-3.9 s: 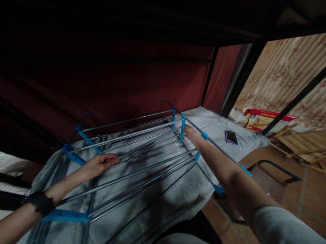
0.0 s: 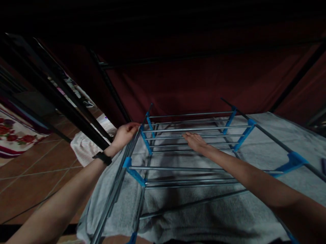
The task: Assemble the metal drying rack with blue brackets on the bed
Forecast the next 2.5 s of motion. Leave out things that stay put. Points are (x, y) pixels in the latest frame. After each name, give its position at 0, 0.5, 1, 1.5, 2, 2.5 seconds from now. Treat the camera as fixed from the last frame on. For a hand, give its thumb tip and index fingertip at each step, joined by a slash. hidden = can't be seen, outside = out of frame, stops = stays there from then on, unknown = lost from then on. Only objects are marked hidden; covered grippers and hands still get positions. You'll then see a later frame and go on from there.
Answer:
left hand: (139, 127)/(141, 127) (149, 142)/(151, 138) (149, 141)/(150, 138) (149, 139)/(150, 138) unknown

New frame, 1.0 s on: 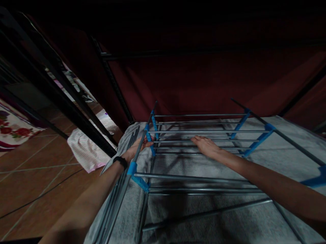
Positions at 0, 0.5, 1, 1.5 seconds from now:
right hand: (200, 143)/(192, 143) (201, 143)/(192, 143) (201, 143)/(191, 142) (192, 143)/(191, 143)

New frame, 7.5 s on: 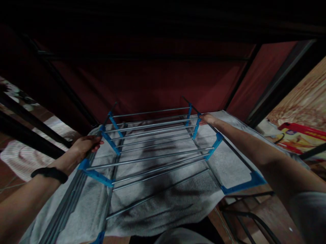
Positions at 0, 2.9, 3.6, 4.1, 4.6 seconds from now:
right hand: (198, 117)/(198, 118) (238, 170)/(233, 168) (211, 184)/(209, 178) (212, 160)/(216, 152) (214, 154)/(215, 145)

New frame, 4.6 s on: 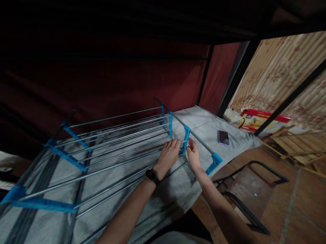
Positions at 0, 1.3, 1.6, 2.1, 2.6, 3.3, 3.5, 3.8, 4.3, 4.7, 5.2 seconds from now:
left hand: (178, 149)/(181, 143) (181, 141)/(185, 137) (178, 139)/(185, 133) (179, 138)/(185, 132) (178, 139)/(184, 133) (179, 139)/(183, 135) (179, 140)/(180, 133) (165, 146)/(164, 138) (162, 148)/(159, 145) (150, 182)/(159, 170) (125, 185)/(127, 175)
right hand: (187, 148)/(188, 139) (186, 139)/(184, 135) (186, 137)/(184, 134) (186, 137)/(183, 136) (185, 137)/(183, 135) (185, 138)/(183, 135) (184, 139)/(183, 136) (183, 142)/(183, 139) (182, 146)/(183, 144) (182, 158)/(187, 147) (177, 178)/(173, 169)

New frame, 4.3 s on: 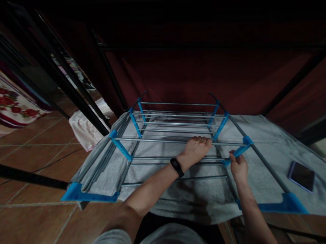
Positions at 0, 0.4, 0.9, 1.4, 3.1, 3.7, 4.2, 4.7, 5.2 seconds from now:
left hand: (212, 147)/(208, 143) (187, 171)/(198, 165) (165, 161)/(168, 155) (162, 160)/(169, 155) (133, 159)/(132, 156) (132, 154)/(133, 154) (134, 157)/(133, 154) (133, 164)/(126, 157) (140, 167)/(141, 162)
right hand: (231, 155)/(231, 152) (227, 167)/(237, 159) (212, 183)/(211, 172) (208, 178)/(205, 167) (161, 161)/(155, 159) (161, 159)/(154, 157) (161, 160)/(153, 155) (190, 171)/(185, 165) (188, 167)/(183, 163)

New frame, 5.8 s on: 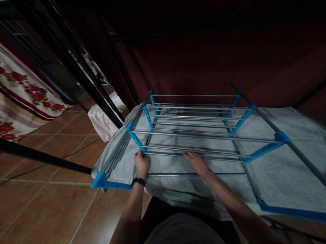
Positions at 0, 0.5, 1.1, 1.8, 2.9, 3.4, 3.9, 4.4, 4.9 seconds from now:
right hand: (192, 160)/(183, 155) (192, 160)/(183, 155) (162, 155)/(157, 152) (149, 155)/(147, 155) (149, 155)/(148, 156) (150, 155)/(149, 156) (150, 155)/(150, 156) (156, 159)/(150, 155) (158, 151)/(155, 151)

